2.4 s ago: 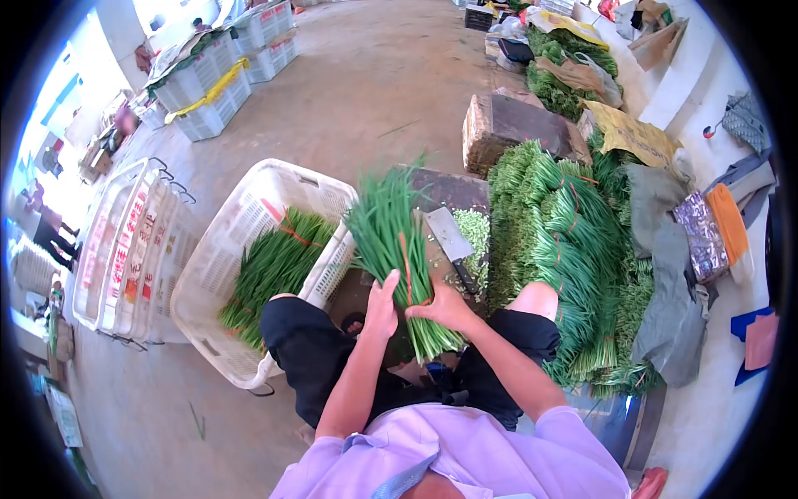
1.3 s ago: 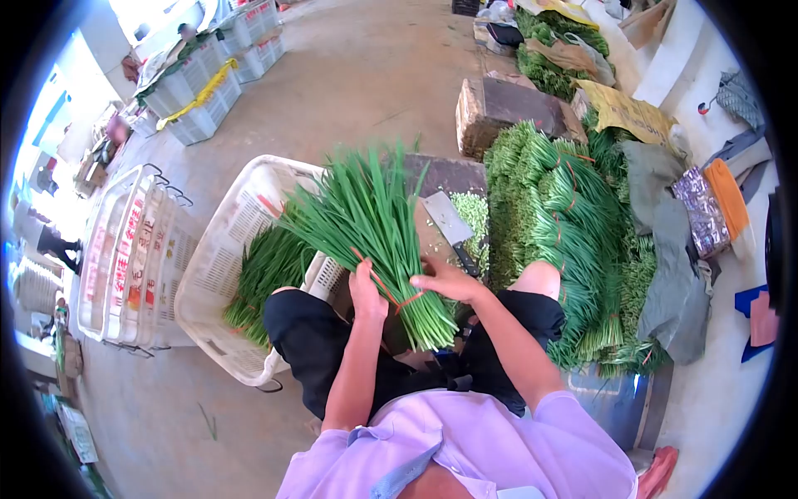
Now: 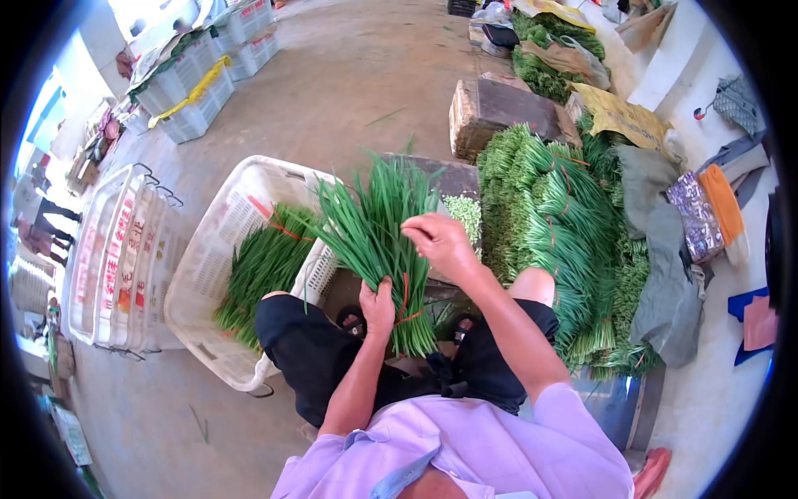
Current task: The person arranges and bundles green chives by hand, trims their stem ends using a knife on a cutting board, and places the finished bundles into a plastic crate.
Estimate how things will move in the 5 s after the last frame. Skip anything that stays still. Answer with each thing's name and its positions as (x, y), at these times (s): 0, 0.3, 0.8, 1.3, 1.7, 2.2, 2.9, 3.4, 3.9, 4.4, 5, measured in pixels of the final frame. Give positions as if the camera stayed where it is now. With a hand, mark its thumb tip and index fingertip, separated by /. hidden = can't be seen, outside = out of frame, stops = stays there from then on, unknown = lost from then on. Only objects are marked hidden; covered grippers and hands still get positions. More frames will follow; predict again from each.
chive bundle with red tie: (391, 264) (388, 259) (379, 266) (412, 266) (452, 252) (392, 259) (359, 270) (370, 258) stops
cleaver with black handle: (447, 228) (447, 228) (447, 228) (447, 228) (447, 228) (447, 228) (461, 212) (479, 203) (457, 223) (451, 245) (441, 243)
left hand: (385, 280)/(386, 273) (387, 283)/(383, 274) (369, 277)/(369, 267) (365, 253)/(391, 237) (393, 279)/(365, 235) (383, 235)/(348, 196) (419, 265)/(410, 219) (429, 267)/(411, 213) (428, 267)/(416, 223) (427, 257)/(416, 234) (422, 255)/(414, 237)
right hand: (406, 233)/(407, 228) (384, 231)/(388, 224) (458, 199)/(453, 208) (421, 272)/(422, 227) (438, 260)/(458, 204) (429, 262)/(433, 227) (466, 237)/(469, 222) (484, 235)/(489, 223) (467, 255)/(472, 241) (461, 273)/(465, 265) (449, 265)/(454, 262)

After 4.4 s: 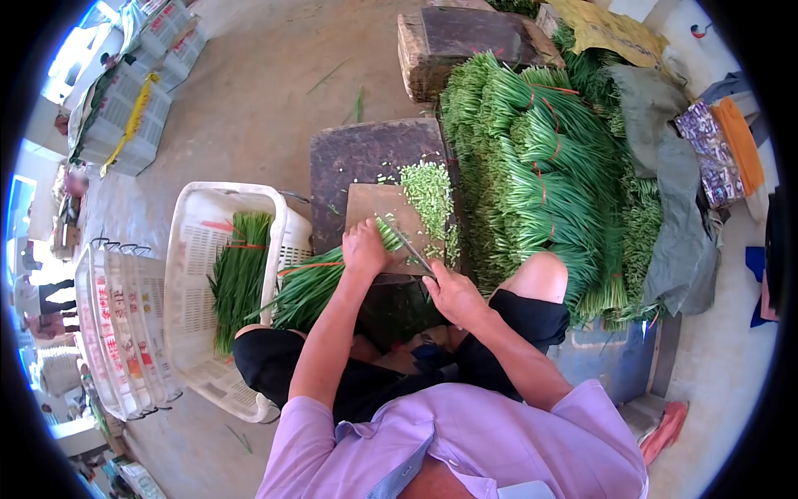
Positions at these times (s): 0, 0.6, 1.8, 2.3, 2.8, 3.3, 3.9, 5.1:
chive bundle with red tie: (327, 274) (329, 272) (324, 273) (329, 279) (324, 347) (331, 387) (138, 363) (250, 276)
cleaver with black handle: (409, 247) (400, 241) (414, 220) (396, 225) hidden hidden hidden (407, 220)
left hand: (390, 253)/(371, 229) (386, 251)/(372, 231) (386, 252)/(370, 225) (391, 253)/(373, 228) (382, 318)/(355, 269) (314, 407)/(246, 313) (188, 380)/(156, 352) (239, 228)/(236, 231)
right hand: (427, 279)/(432, 266) (413, 267)/(420, 259) (430, 259)/(439, 256) (402, 259)/(411, 253) (355, 278)/(343, 262) (365, 371)/(355, 314) (188, 395)/(167, 295) (247, 256)/(245, 238)

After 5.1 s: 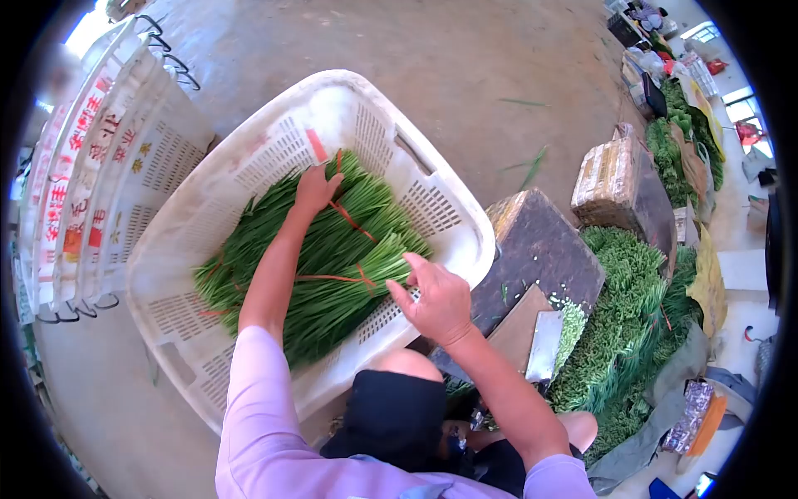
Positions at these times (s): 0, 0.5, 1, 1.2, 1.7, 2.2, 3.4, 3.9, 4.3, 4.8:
chive bundle with red tie: (349, 287) (349, 287) (349, 287) (341, 292) (338, 276) (282, 198) (291, 208) (281, 206) stops
left hand: (341, 178)/(328, 171) (366, 175)/(339, 184) (356, 175)/(337, 158) (380, 242)/(364, 212) (345, 285)/(333, 240) (321, 175)/(305, 154) (336, 166)/(319, 157) (380, 221)/(356, 185) (387, 261)/(363, 220) (300, 213)/(295, 216)
right hand: (393, 284)/(409, 257) (384, 285)/(403, 264) (392, 279)/(407, 266) (391, 282)/(409, 269) (393, 282)/(411, 276) (391, 282)/(409, 276) (389, 283)/(405, 273) (387, 283)/(404, 279) (392, 276)/(408, 278) (391, 280)/(411, 285)

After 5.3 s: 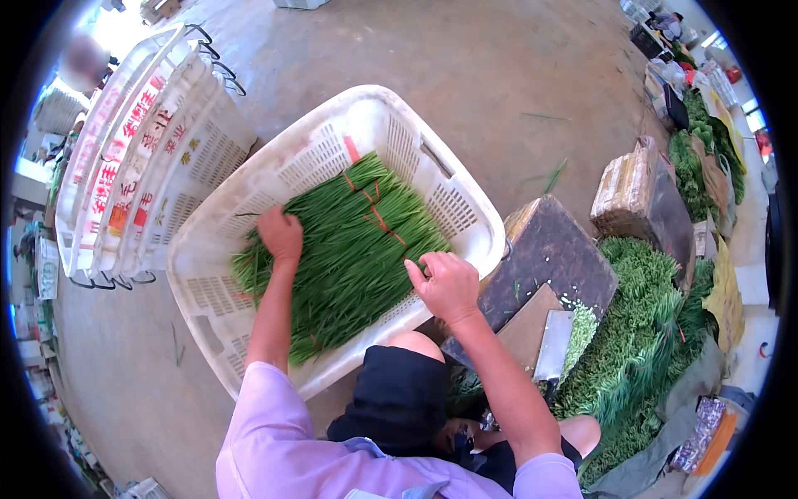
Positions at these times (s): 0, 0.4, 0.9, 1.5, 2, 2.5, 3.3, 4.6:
chive bundle with long-tailed red tie: hidden hidden hidden (633, 394) (616, 359) (656, 406) (562, 484) (505, 361)
left hand: (289, 215)/(283, 207) (353, 202)/(333, 179) (379, 184)/(364, 159) (282, 316)/(257, 291) (259, 428)/(214, 421) (311, 461)/(255, 444) (589, 463)/(600, 424) (508, 377)/(537, 333)
right hand: (411, 264)/(429, 270) (413, 267)/(426, 267) (406, 272)/(423, 271) (626, 393)/(639, 376) (606, 382)/(621, 358) (640, 425)/(666, 403) (544, 489)/(557, 450) (558, 395)/(560, 384)

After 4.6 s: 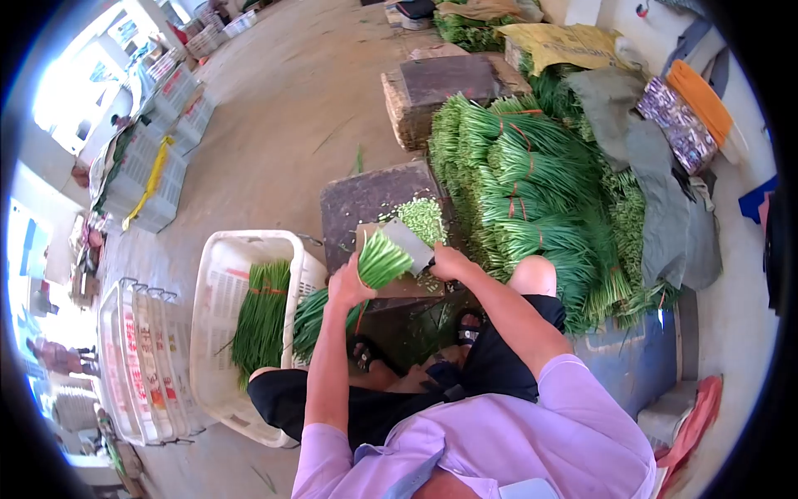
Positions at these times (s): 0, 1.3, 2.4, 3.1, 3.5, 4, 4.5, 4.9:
cleaver with black handle: (410, 247) (408, 257) (396, 227) (376, 243) (374, 246) (369, 275) stops
chive bundle with long-tailed red tie: (347, 287) (344, 298) (341, 298) (338, 307) (333, 312) (342, 363) stops
left hand: (374, 293)/(357, 253) (403, 270)/(378, 252) (398, 276)/(376, 253) (391, 280)/(377, 268) (367, 286)/(335, 263) (358, 353)/(320, 318) (321, 348)/(290, 316) (324, 347)/(295, 315)
right hand: (433, 265)/(435, 257) (437, 283)/(442, 279) (415, 251)/(418, 247) (402, 264)/(405, 257) (402, 257)/(405, 245) (316, 315)/(319, 306) (349, 328)/(349, 326) (325, 338)/(328, 332)

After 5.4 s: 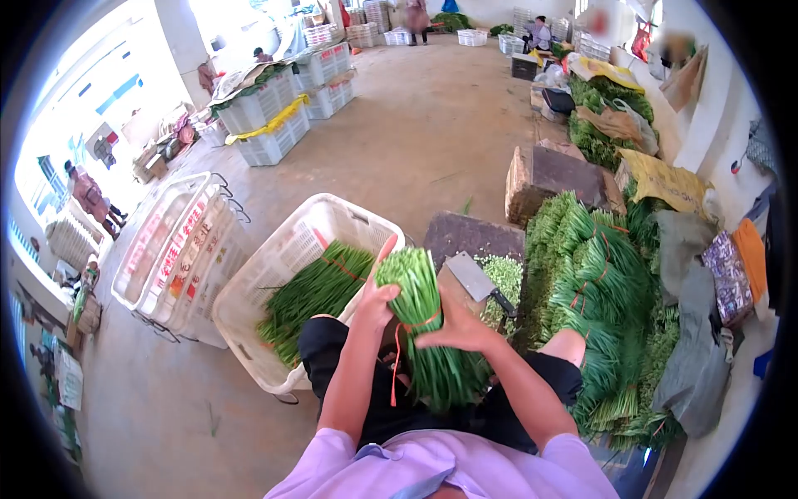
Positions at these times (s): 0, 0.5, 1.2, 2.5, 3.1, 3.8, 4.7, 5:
chive bundle with long-tailed red tie: (426, 324) (433, 298) (437, 301) (405, 291) (412, 296) (421, 302) (427, 302) (428, 301)
left hand: (394, 290)/(394, 241) (436, 309)/(421, 269) (451, 305)/(430, 269) (397, 280)/(401, 264) unknown
right hand: (416, 341)/(425, 280) (412, 284)/(439, 257) (429, 261)/(435, 248) (457, 292)/(456, 293) (447, 311)/(448, 299) (524, 241)/(523, 244) (459, 294)/(461, 292) (452, 299)/(456, 300)

